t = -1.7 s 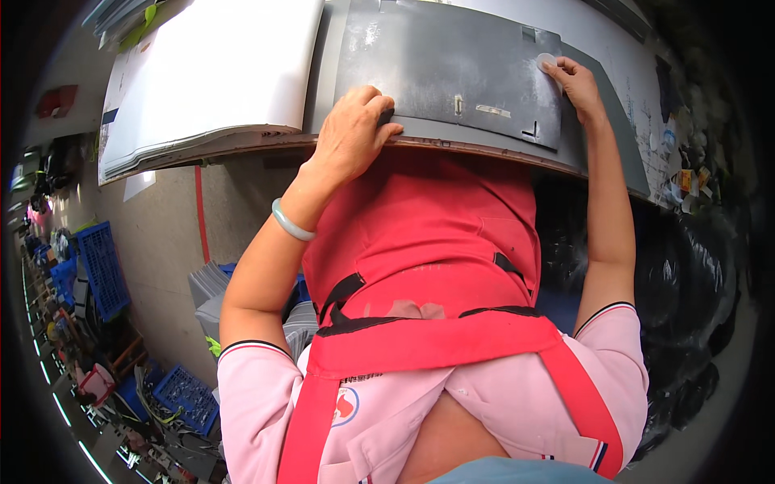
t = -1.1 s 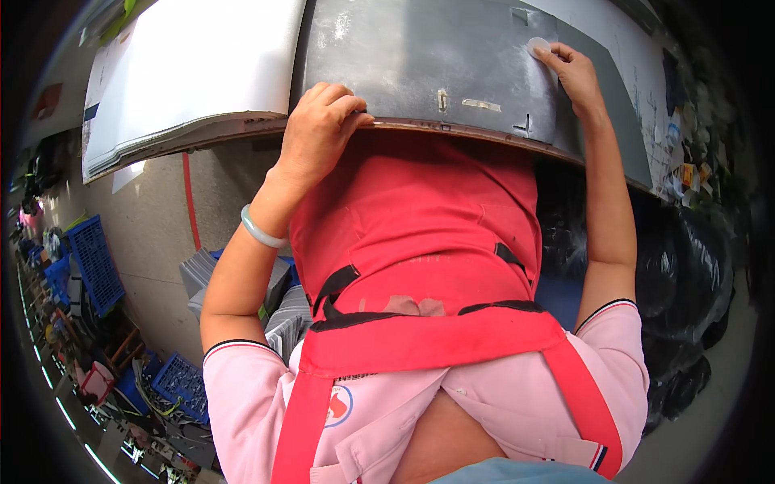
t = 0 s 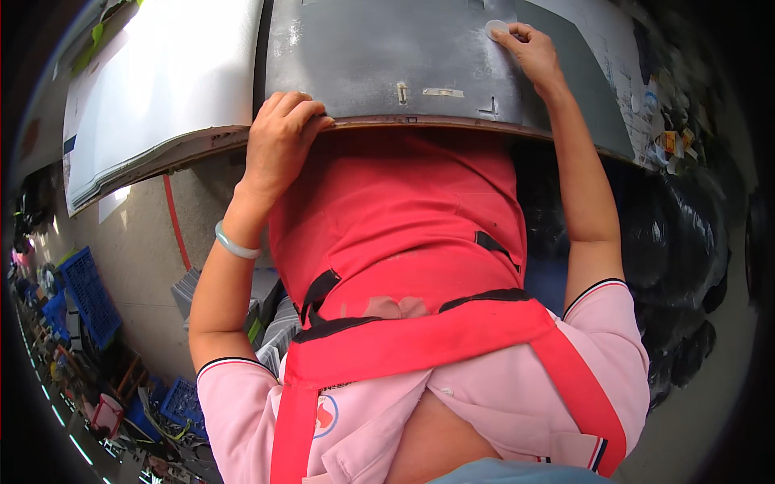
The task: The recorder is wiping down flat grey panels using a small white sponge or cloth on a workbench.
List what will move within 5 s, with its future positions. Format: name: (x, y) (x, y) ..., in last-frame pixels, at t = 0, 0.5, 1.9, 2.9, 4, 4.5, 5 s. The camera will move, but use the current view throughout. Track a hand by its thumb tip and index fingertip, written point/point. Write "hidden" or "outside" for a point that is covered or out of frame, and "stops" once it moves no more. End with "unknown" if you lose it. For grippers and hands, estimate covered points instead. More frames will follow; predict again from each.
dark grey template panel with slots: (394, 51) (395, 34) (377, 42) stops
small round white disc: (496, 30) (505, 33) (505, 43) (489, 2) outside outside (327, 91)
left hand: (325, 119)/(317, 109) (431, 68)/(424, 65) (424, 68)/(437, 48) (422, 67)/(434, 49) (437, 74)/(443, 51) stops
right hand: (492, 31)/(496, 34) (501, 34)/(503, 36) (503, 44)/(501, 45) outside outside outside (320, 82)/(326, 80)

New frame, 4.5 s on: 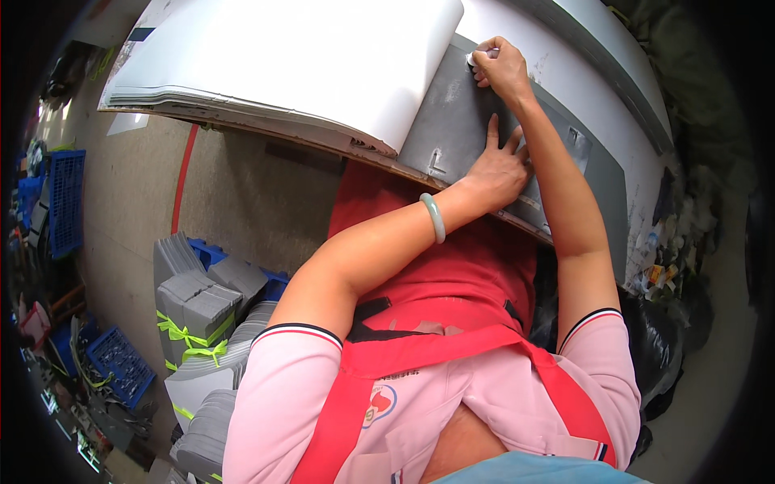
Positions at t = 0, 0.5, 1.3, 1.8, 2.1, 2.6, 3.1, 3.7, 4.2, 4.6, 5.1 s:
dark grey template panel with slots: (482, 127) (482, 127) (482, 127) (482, 127) (508, 143) (538, 132) (541, 141) (563, 142) (539, 153) (556, 149) (539, 147)
small round white disc: (473, 58) (446, 151) (437, 157) (585, 166) (588, 165) (584, 143) (584, 146) (618, 165) (614, 204) (610, 206) (607, 188)
grey sheet with white backing: (609, 194) (609, 194) (609, 194) (609, 194) (609, 194) (609, 194) (609, 194) (523, 177) (675, 229) (385, 27) (291, 24)
left hand: (522, 174)/(534, 156) (526, 176)/(536, 156) (526, 174)/(537, 154) (523, 165)/(528, 154) (523, 163)/(529, 154) (476, 190)/(484, 181) (469, 184)/(481, 181) (556, 229)/(569, 228) (611, 179)/(612, 164) outside (175, 65)/(160, 73)
right hand: (473, 55)/(475, 54) (447, 142)/(449, 141) (431, 160)/(437, 150) (584, 162)/(587, 162) (588, 162)/(583, 161) (587, 149)/(582, 147) (587, 148)/(581, 144) (618, 170)/(613, 162) (615, 206)/(604, 187) (609, 210)/(593, 191) (615, 189)/(601, 176)

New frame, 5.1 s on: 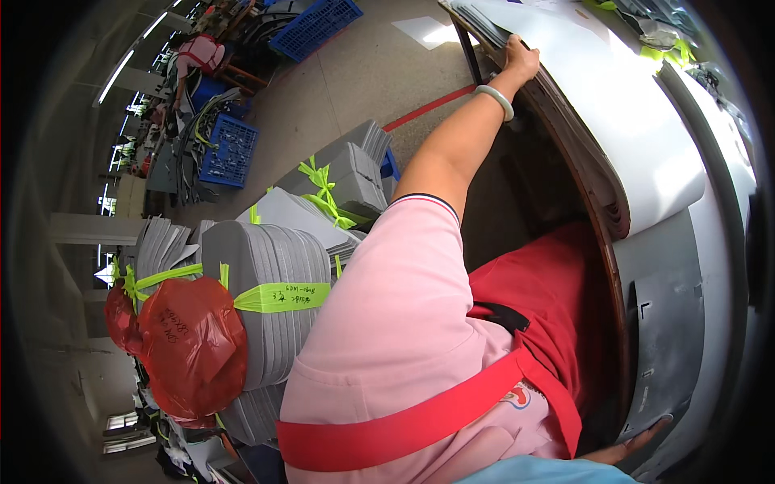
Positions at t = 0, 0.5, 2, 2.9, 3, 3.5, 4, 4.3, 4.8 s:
dark grey template panel with slots: (664, 341) (669, 307) (648, 317) (653, 305) stops
small round white disc: (665, 419) (680, 366) (670, 376) (675, 389) (667, 391) (631, 385) (630, 394) (674, 375) (689, 340)
grey sheet with white backing: (612, 109) (622, 145) stops
left hand: (534, 49)/(519, 41) (645, 289)/(643, 288) (617, 284)/(629, 284) (647, 334)/(647, 332) (648, 332)/(652, 330) (648, 331)/(661, 329) (649, 330)/(661, 328) (646, 329)/(659, 332) (643, 327)/(656, 330)
right hand: (670, 422)/(669, 408) (681, 367)/(678, 365) (673, 375)/(667, 381) (672, 381)/(670, 384) (664, 385)/(663, 384) (630, 387)/(633, 385) (635, 390)/(637, 390) (673, 375)/(673, 373) (692, 344)/(692, 347)

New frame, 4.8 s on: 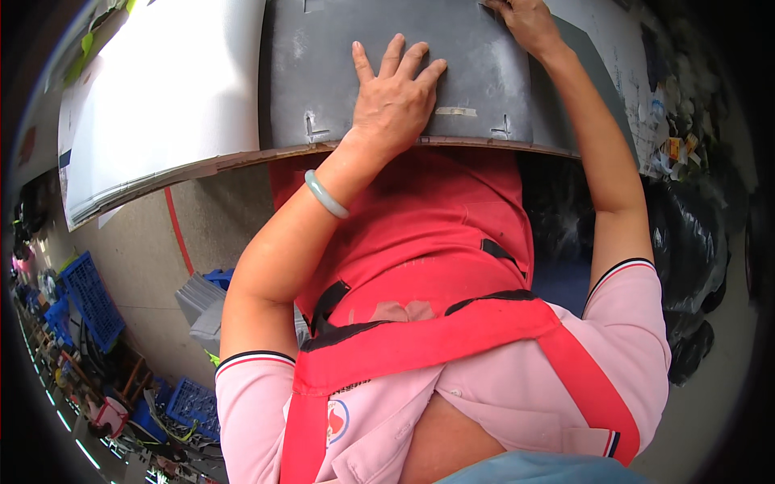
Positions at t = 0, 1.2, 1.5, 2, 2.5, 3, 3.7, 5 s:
dark grey template panel with slots: (402, 65) (402, 65) (402, 65) (402, 65) (402, 65) (402, 65) (402, 65) (491, 31)
small round white disc: (487, 5) hidden hidden outside (333, 109) (329, 110) (537, 43) (556, 26)
grey sheet with white backing: (599, 97) (599, 97) (599, 97) (599, 97) (599, 97) (599, 97) (599, 97) (397, 78)
left hand: (427, 83)/(441, 62) (444, 86)/(449, 64) (442, 85)/(448, 62) (445, 82)/(452, 61) (455, 88)/(453, 58) (455, 87)/(452, 56) (440, 77)/(444, 62) (501, 126)/(517, 118)
right hand: (494, 2)/(498, 3) outside outside outside (319, 98)/(329, 96) (329, 114)/(331, 98) (530, 42)/(535, 44) (558, 33)/(547, 28)

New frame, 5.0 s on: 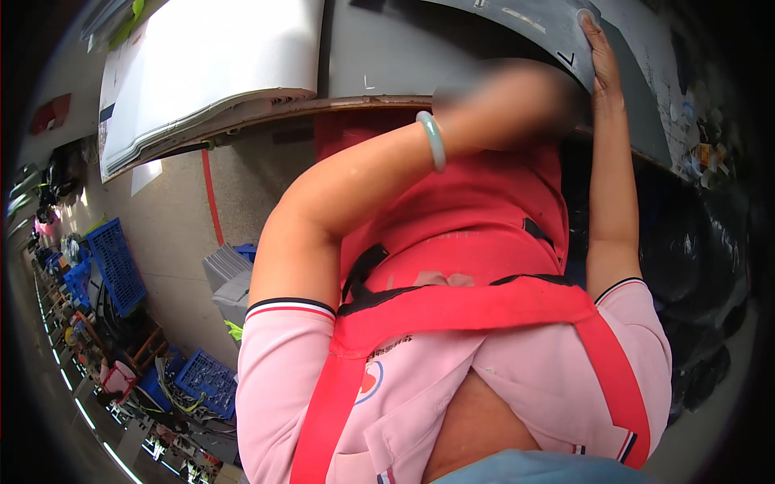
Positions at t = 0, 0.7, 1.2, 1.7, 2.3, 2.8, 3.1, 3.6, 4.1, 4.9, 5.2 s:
dark grey template panel with slots: (527, 17) outside outside outside outside outside (485, 4) (457, 19) (451, 35) (453, 55) (449, 57)
small round white disc: (586, 17) (689, 66) (635, 31) (629, 27) (614, 23) (606, 25) (601, 25) (565, 25) (550, 25) (563, 40) hidden
grey sheet with white backing: (442, 54) (359, 18) (233, 48) (234, 24) (239, 25) (231, 40) (237, 40) (217, 53) stops
left hand: (539, 103)/(554, 97) outside (142, 121)/(143, 126) (158, 91)/(161, 76) (152, 92)/(156, 79) (130, 124)/(136, 125) (124, 135)/(129, 138) (382, 71)/(377, 59) (378, 88)/(368, 75) (385, 93)/(373, 84) (383, 94)/(369, 87)
right hand: (588, 23)/(578, 19) (682, 69)/(660, 43) (636, 29)/(606, 16) (633, 30)/(615, 22) (619, 28)/(604, 22) (607, 29)/(596, 23) (593, 23)/(585, 21) (555, 27)/(560, 32) (549, 24)/(554, 33) (561, 37)/(565, 45) (556, 36)/(559, 42)

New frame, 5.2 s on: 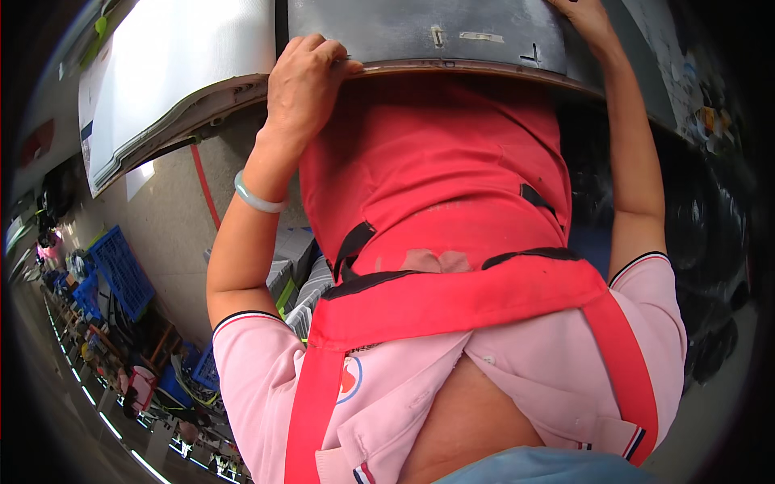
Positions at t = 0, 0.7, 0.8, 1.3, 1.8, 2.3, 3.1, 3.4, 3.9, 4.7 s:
small round white disc: hidden hidden hidden outside (530, 53) (548, 57) outside outside outside outside
left hand: (355, 63)/(339, 58) (350, 64)/(334, 59) (361, 60)/(347, 46) (466, 25)/(463, 10) (464, 16)/outside (463, 13)/outside (460, 22)/(472, 3) (462, 21)/(474, 1) (468, 23)/(474, 4) (474, 25)/(476, 3)
right hand: outside outside outside/(552, 2) outside/(563, 1) (531, 56)/(532, 50) (542, 49)/(544, 45) outside outside outside outside

